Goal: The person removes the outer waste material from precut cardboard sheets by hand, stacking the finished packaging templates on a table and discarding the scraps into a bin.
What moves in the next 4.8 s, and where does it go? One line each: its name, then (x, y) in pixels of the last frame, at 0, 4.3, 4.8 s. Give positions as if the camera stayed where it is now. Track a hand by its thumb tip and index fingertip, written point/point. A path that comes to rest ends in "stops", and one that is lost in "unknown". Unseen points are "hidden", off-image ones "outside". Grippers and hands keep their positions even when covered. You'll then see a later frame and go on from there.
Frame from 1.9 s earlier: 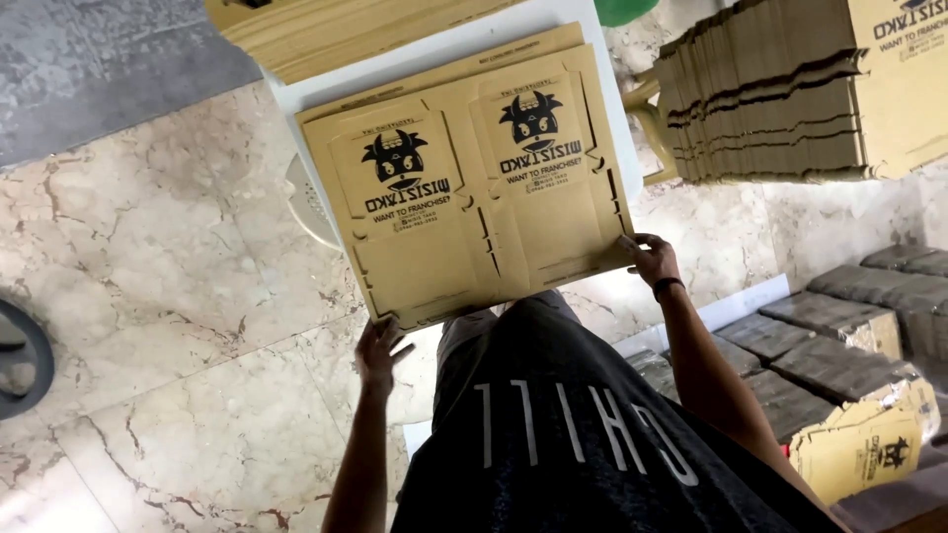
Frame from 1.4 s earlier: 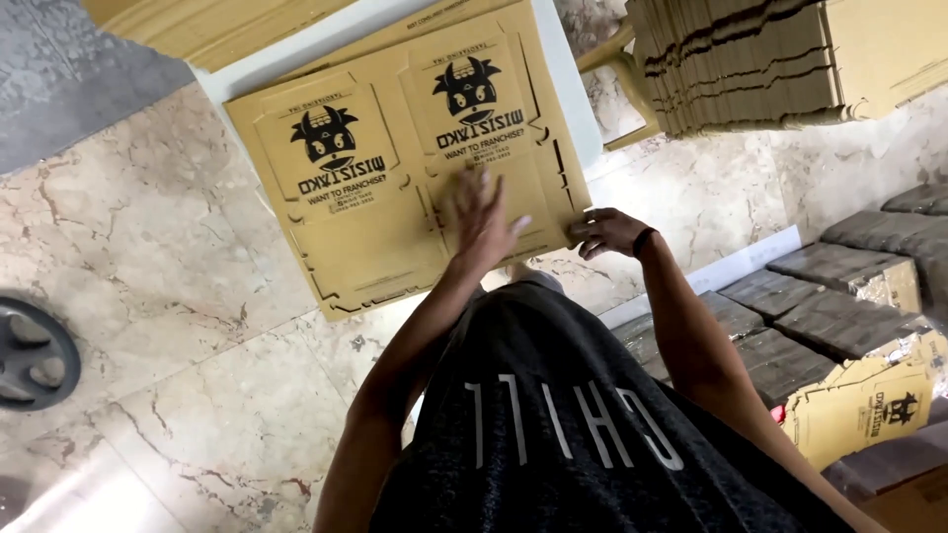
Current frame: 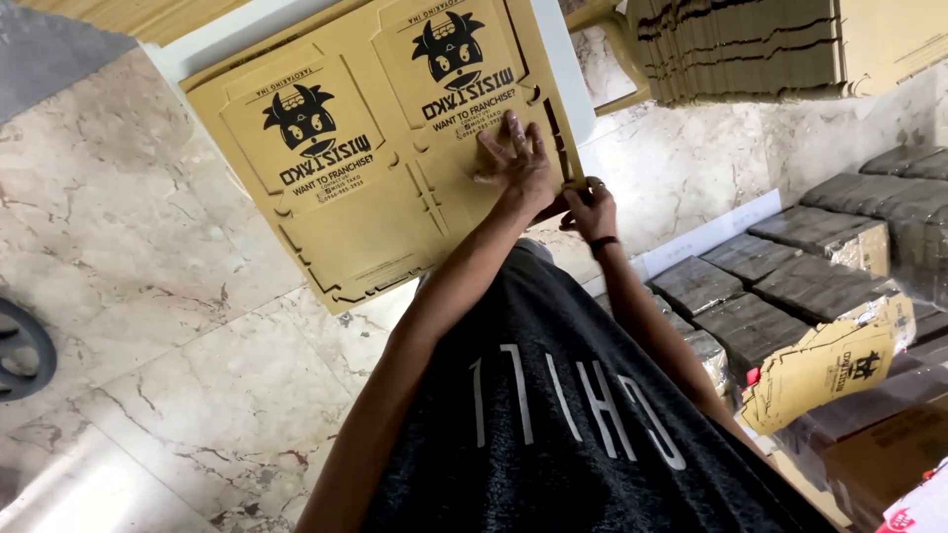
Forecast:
die-cut cardboard sheet with outer waste frame: (388, 145) hidden (425, 109)

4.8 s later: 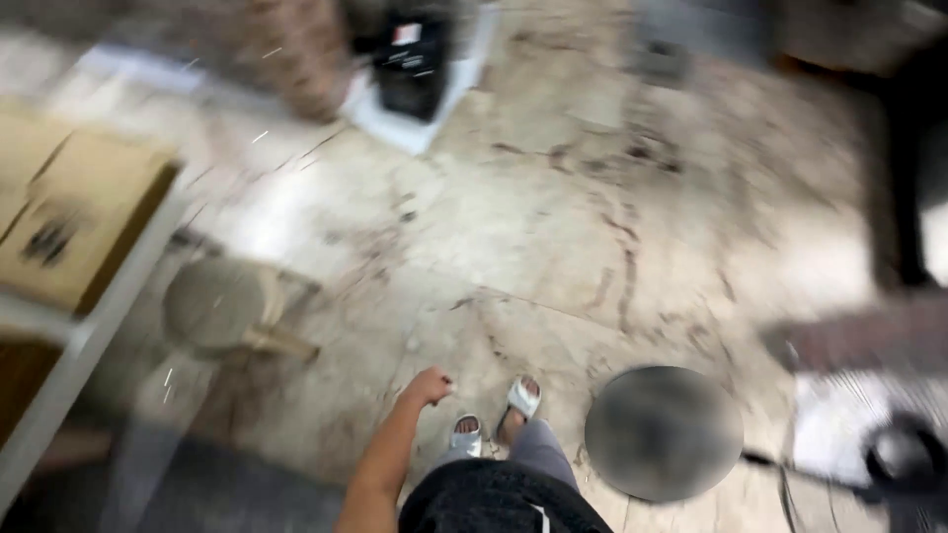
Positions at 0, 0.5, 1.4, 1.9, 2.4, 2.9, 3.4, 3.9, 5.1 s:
die-cut cardboard sheet with outer waste frame: (74, 207) (74, 207) (74, 207) (55, 210) (69, 215) (54, 202) (52, 192) (44, 187) (9, 178)
left hand: (450, 389)/(452, 388) (394, 369)/(389, 373) (137, 104)/(141, 101) (62, 114)/(43, 117) (65, 129)/(34, 117) (59, 124)/(32, 112) (44, 122)/(8, 121) (40, 130)/(12, 123) (29, 138)/(1, 127)

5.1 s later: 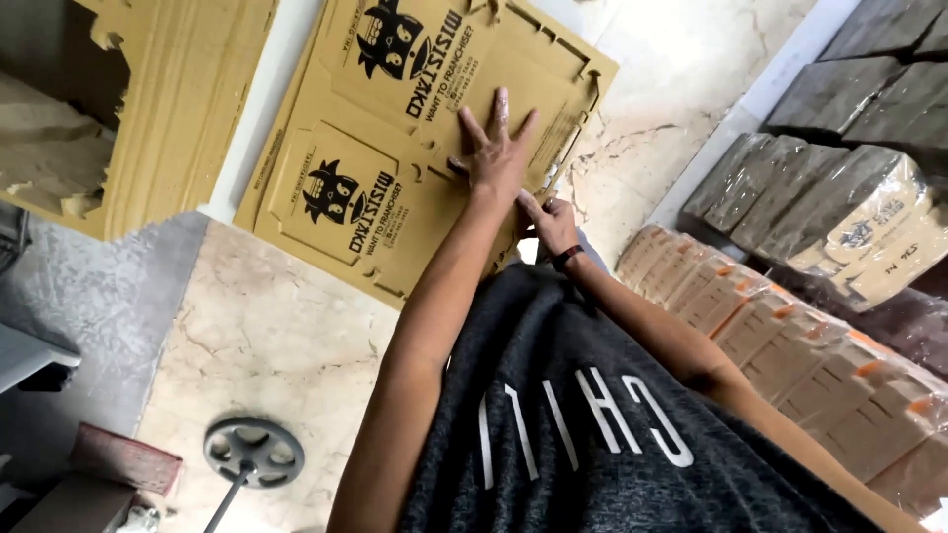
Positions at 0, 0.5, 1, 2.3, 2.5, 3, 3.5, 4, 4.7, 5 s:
die-cut cardboard sheet with outer waste frame: (430, 142) (419, 140) (428, 125) (388, 195) (395, 194) (398, 179) (403, 156) stops
printed cardboard box template: hidden hidden (465, 78) (510, 71) (584, 37) outside outside outside outside outside
left hand: (494, 166)/(535, 110) (580, 149)/(549, 106) (589, 118)/(585, 127) (556, 168)/(541, 192) (565, 162)/(551, 181) (599, 99)/(564, 63) outside outside outside (497, 126)/(464, 109)
right hand: (519, 192)/(530, 216) (616, 47)/(612, 59) (624, 61)/(615, 70) (611, 51)/(625, 47) outside unknown

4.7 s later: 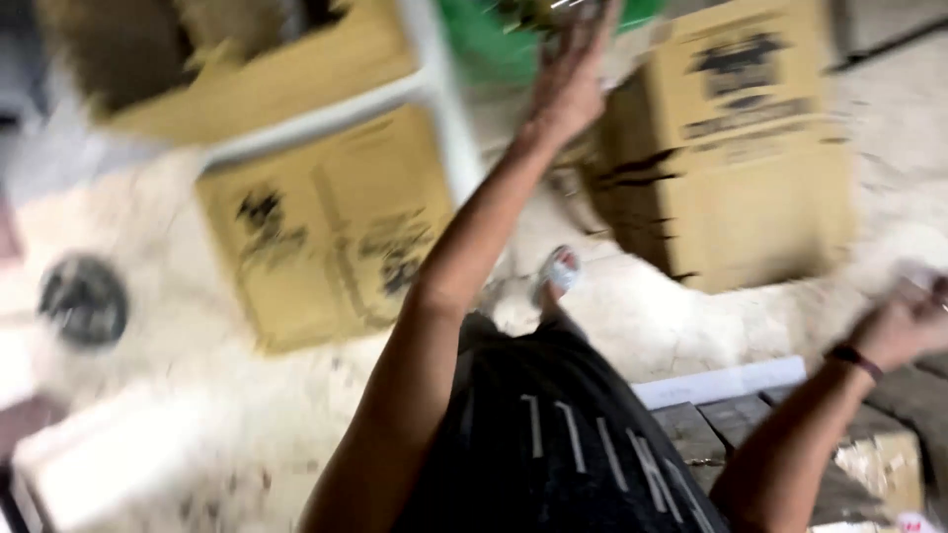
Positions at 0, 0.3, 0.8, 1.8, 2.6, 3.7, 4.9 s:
die-cut cardboard sheet with outer waste frame: (333, 225) (333, 225) (347, 250) (339, 251) (334, 255) (318, 249) (253, 219)
left hand: (597, 89)/(608, 9) (388, 276)/(374, 251) (337, 324)/(323, 283) (270, 357)/(261, 350) (256, 356)/(255, 343) (230, 337)/(226, 324) (99, 259)/(57, 249)
right hand: (902, 278)/(926, 272) (616, 329)/(611, 324) (367, 326)/(375, 331) (460, 313)/(473, 319) (469, 287)/(484, 282) (468, 279)/(476, 271) (365, 161)/(355, 155)

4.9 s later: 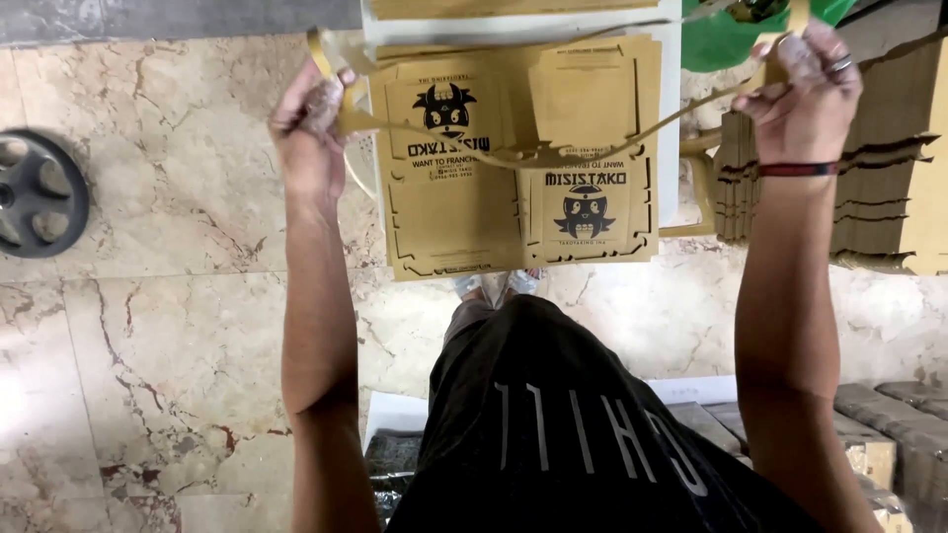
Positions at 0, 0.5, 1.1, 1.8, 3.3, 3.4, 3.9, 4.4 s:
die-cut cardboard sheet with outer waste frame: (541, 96) (518, 141) (518, 162) (517, 165) (520, 159) (518, 158) (515, 172) (513, 185)
left hand: (330, 96)/(307, 65) (357, 209)/(341, 184) (378, 244)/(370, 231) (389, 258)/(382, 247) (381, 260)/(369, 238) (388, 237)/(369, 211) (493, 255)/(509, 203) (493, 272)/(504, 211)
right hand: (784, 46)/(796, 33) (720, 180)/(718, 176) (679, 235)/(682, 230) (660, 238)/(667, 233) (659, 234)/(669, 236) (674, 239)/(678, 249) (519, 262)/(504, 283) (510, 269)/(507, 277)

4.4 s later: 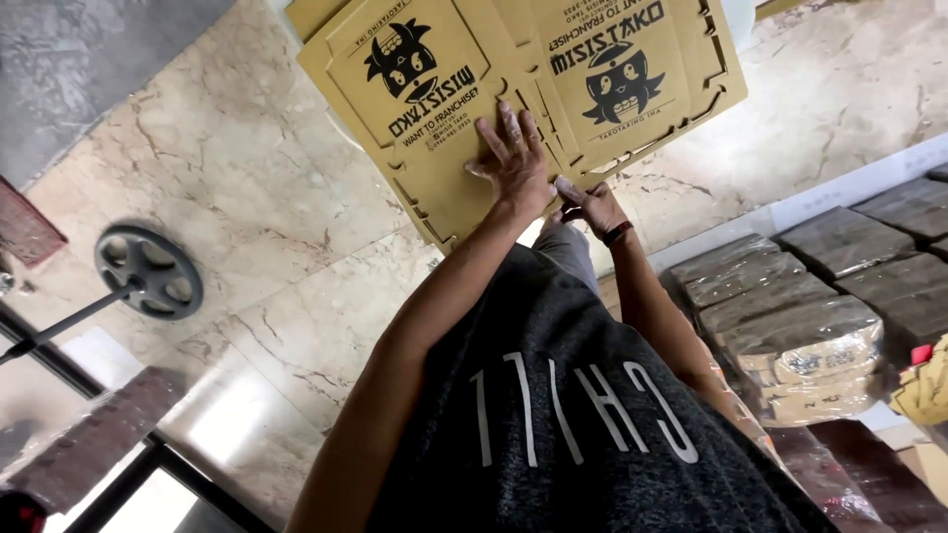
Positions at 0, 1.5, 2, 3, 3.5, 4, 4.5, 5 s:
die-cut cardboard sheet with outer waste frame: (518, 81) (506, 79) (517, 71) (516, 77) (516, 85) (510, 68) (503, 68) (489, 79)
left hand: (539, 190)/(522, 115) (498, 175)/(524, 151) (517, 251)/(503, 208) (385, 178)/(381, 142) (402, 172)/(384, 118) (504, 167)/(517, 130) (488, 164)/(511, 133) (469, 241)/(473, 210)
right hand: (556, 183)/(556, 190) (564, 185)/(562, 186) (557, 188)/(558, 199) (726, 59)/(734, 54) (577, 187)/(546, 165) (574, 182)/(545, 164) (547, 161)/(529, 149) (548, 166)/(540, 153)

